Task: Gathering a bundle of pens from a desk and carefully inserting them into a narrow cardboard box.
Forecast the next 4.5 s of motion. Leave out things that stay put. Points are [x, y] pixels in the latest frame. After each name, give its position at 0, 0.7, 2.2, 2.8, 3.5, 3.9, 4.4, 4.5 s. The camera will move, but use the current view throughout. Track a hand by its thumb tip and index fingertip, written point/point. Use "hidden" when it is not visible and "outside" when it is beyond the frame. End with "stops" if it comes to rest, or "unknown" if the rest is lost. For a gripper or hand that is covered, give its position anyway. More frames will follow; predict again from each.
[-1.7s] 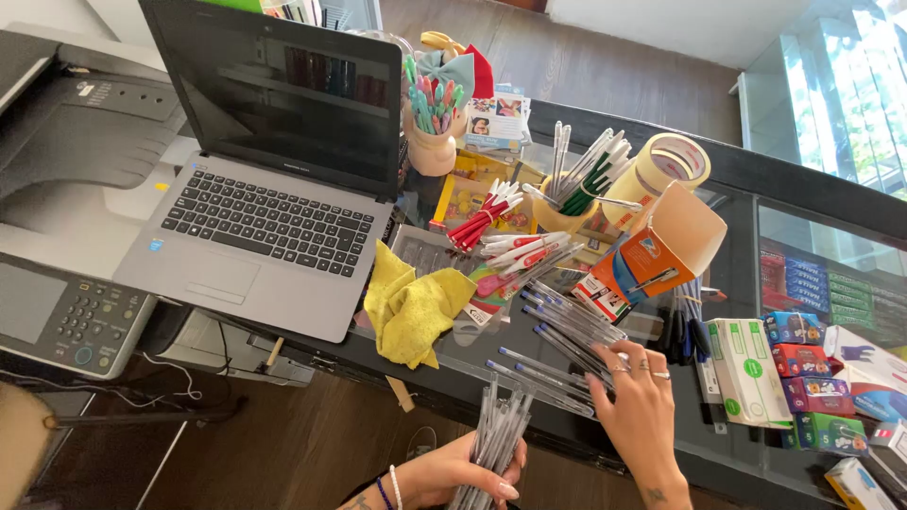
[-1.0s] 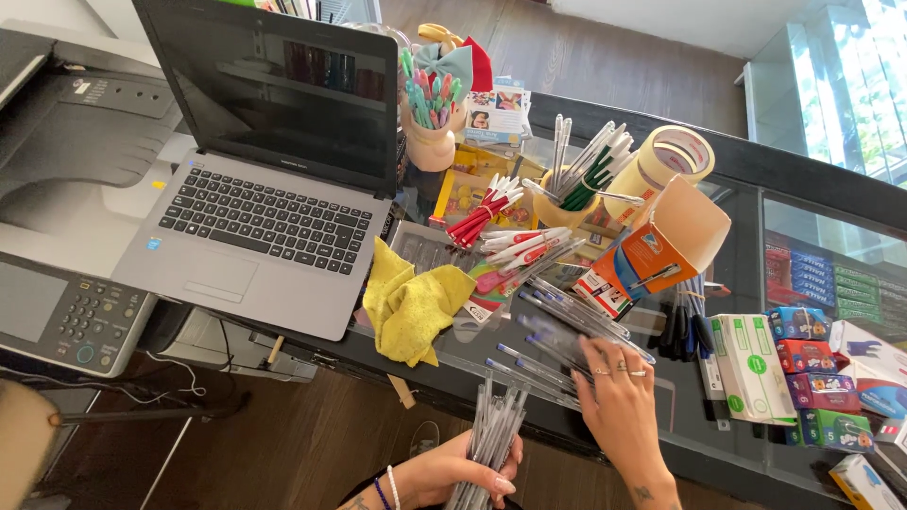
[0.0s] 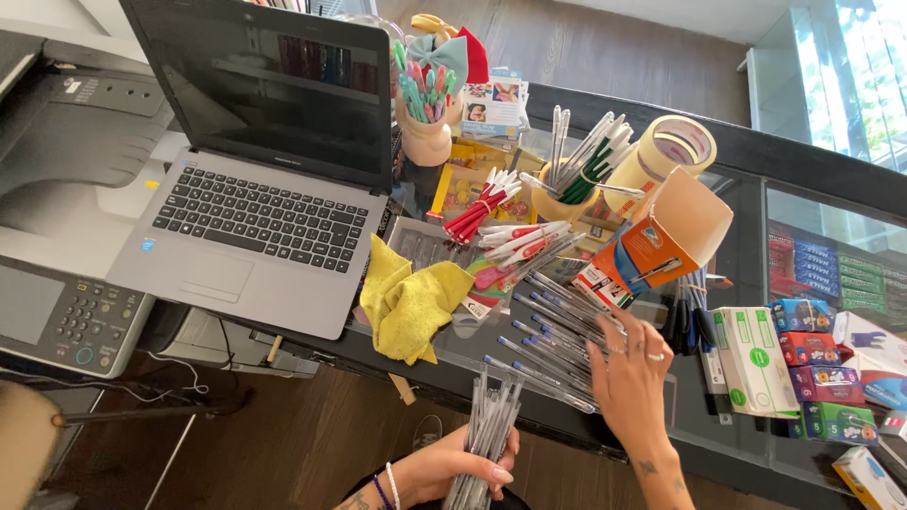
bundle of clear pens with black ends: [483, 443] [484, 441] [458, 446] [472, 451] outside outside outside outside
pile of clear pens with blue ends: [558, 340] [573, 356] stops
single clear pen: hidden hidden [544, 286] [510, 422] hidden hidden hidden hidden
left hand: [507, 475]/[513, 452] [506, 475]/[513, 451] [478, 464]/[497, 439] [483, 467]/[488, 447] outside outside outside outside
right hand: [591, 348]/[596, 319] [596, 322]/[590, 321] [572, 293]/[580, 285] [496, 440]/[473, 466] outside/[545, 460] outside/[522, 466] outside outside

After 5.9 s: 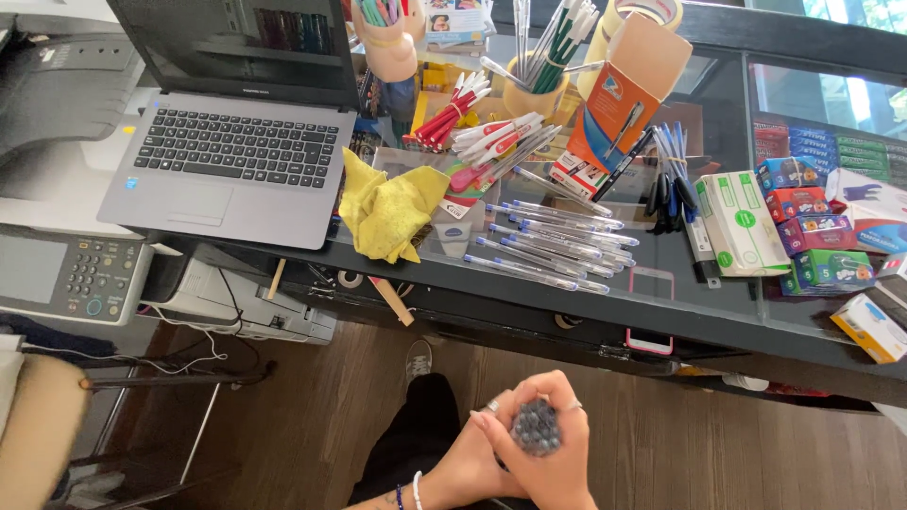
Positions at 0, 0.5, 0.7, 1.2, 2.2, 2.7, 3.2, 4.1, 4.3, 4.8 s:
bundle of clear pens with black ends: [534, 428] [542, 449] [545, 431] [557, 406] [574, 433] [521, 455] [491, 468] [501, 449] [540, 442] [556, 470]
yellow cloth: [388, 207] [388, 207] [388, 207] [414, 198] [439, 334] [574, 427] [515, 419] [467, 415] [428, 398] [464, 398]
left hand: [539, 487]/[541, 393] [514, 381]/[550, 385] [513, 385]/[546, 385] [415, 214]/[420, 193] [395, 346]/[449, 312] [606, 490]/[614, 461] [529, 419]/[531, 407] [460, 415]/[484, 399] [415, 392]/[445, 364] [433, 399]/[470, 349]
right hand: [478, 415]/[522, 409] [486, 431]/[538, 433] [487, 415]/[509, 425] [501, 392]/[520, 397] [522, 413]/[543, 429] unknown

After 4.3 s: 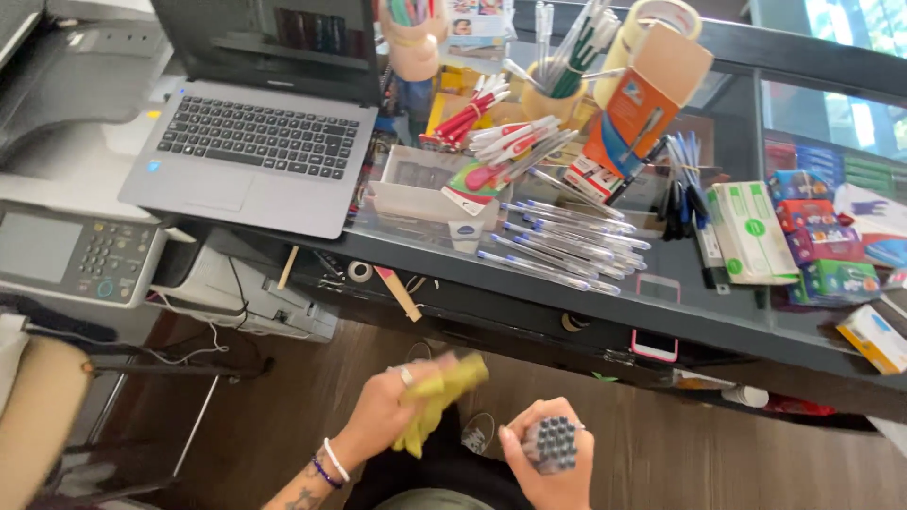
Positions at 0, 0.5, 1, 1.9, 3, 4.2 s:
bundle of clear pens with black ends: [548, 445] [567, 471] [574, 473] [552, 468] [591, 479] [499, 441]
yellow cloth: [437, 397] [485, 394] [498, 342] [571, 424] [410, 214] [407, 205]
left hand: [423, 390]/[455, 364] [450, 393]/[491, 344] [461, 356]/[526, 346] [525, 442]/[585, 441] [418, 249]/[436, 209] [499, 487]/[524, 482]
right hand: [503, 425]/[519, 429] [527, 422]/[545, 440] [530, 423]/[550, 443] [518, 431]/[535, 433] [548, 423]/[564, 442] [469, 495]/[457, 485]

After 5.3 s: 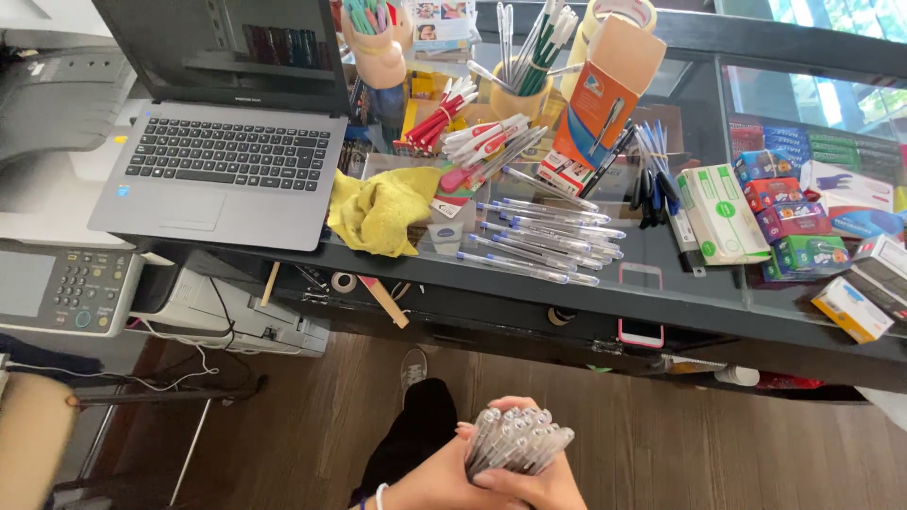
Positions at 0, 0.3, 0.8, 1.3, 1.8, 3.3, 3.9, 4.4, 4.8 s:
bundle of clear pens with black ends: [510, 445] [523, 440] [511, 434] [524, 443] [521, 436] [534, 428] [562, 430] stops
left hand: [527, 500]/[537, 453] [518, 502]/[526, 478] [511, 457]/[525, 462] [514, 469]/[542, 448] [514, 459]/[524, 455] [514, 434]/[528, 430] [519, 464]/[498, 449] [525, 455]/[496, 440] [512, 438]/[507, 434]
right hand: [480, 474]/[494, 411] [493, 445]/[512, 405] [504, 426]/[513, 398] [501, 442]/[498, 418] [506, 425]/[514, 400] [524, 411]/[523, 402] [544, 421]/[540, 406] [527, 415]/[532, 402] [534, 410]/[535, 401]

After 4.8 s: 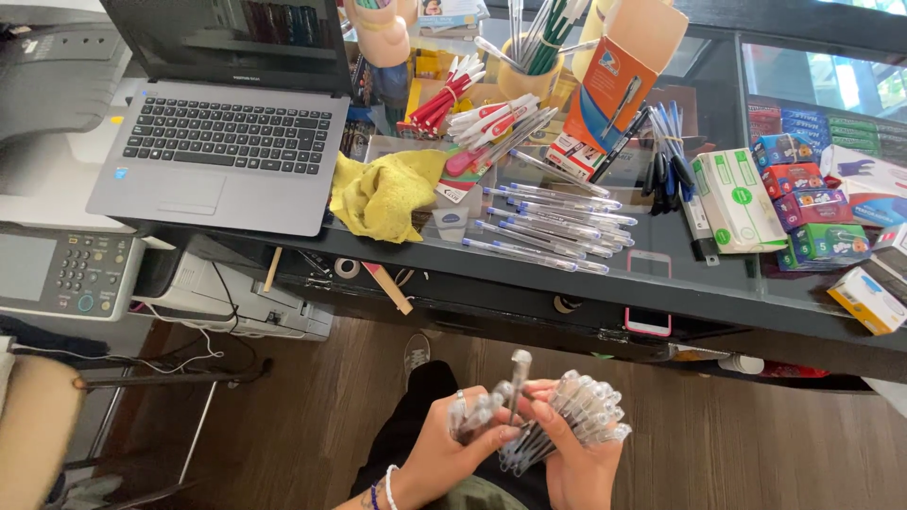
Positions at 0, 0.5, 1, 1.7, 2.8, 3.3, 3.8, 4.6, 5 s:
bundle of clear pens with black ends: [560, 422] [576, 435] [561, 440] [572, 440] [557, 427] [552, 421] [547, 425] [544, 440] [534, 432]
left hand: [516, 430]/[511, 426] [488, 375]/[479, 392] [480, 344]/[496, 343] [507, 412]/[541, 412] [557, 485]/[549, 418] [549, 451]/[558, 415] [541, 440]/[518, 435] [532, 475]/[534, 430] [533, 462]/[526, 446]
right hand: [539, 403]/[540, 394] [565, 410]/[570, 393] [553, 417]/[551, 398] [562, 415]/[561, 396] [553, 412]/[544, 399] [539, 410]/[544, 392] [545, 408]/[544, 371] [557, 445]/[530, 384] [544, 430]/[536, 375]

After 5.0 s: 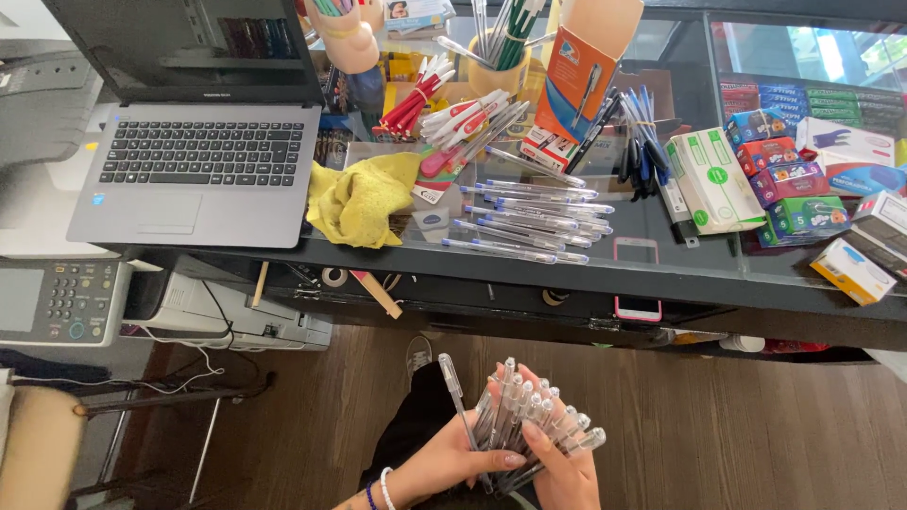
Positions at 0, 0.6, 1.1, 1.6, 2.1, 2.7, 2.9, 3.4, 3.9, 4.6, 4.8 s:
bundle of clear pens with black ends: [522, 429] [523, 429] [538, 431] [531, 428] [525, 428] [506, 417] [527, 427] [665, 417] [687, 423] [778, 395] [772, 409]
orange cardboard pen box: [578, 78] [578, 78] [578, 78] [578, 78] [578, 78] [578, 78] [578, 78] [578, 78] [577, 62] [532, 259] [527, 306]
left hand: [522, 459]/[516, 443] [517, 456]/[514, 442] [533, 476]/[547, 456] [534, 500]/[548, 449] [532, 490]/[539, 429] [531, 482]/[526, 452] [525, 478]/[544, 420] [576, 211]/[521, 108] [593, 123]/[543, 92] [515, 306]/[504, 233] [507, 336]/[513, 263]
right hand: [527, 426]/[520, 372] [531, 416]/[517, 363] [538, 424]/[566, 383] [510, 442]/[550, 353] [495, 444]/[513, 347] [481, 444]/[523, 347] [478, 447]/[494, 381] [661, 396]/[687, 367] [707, 417]/[685, 396] outside/[855, 382] outside

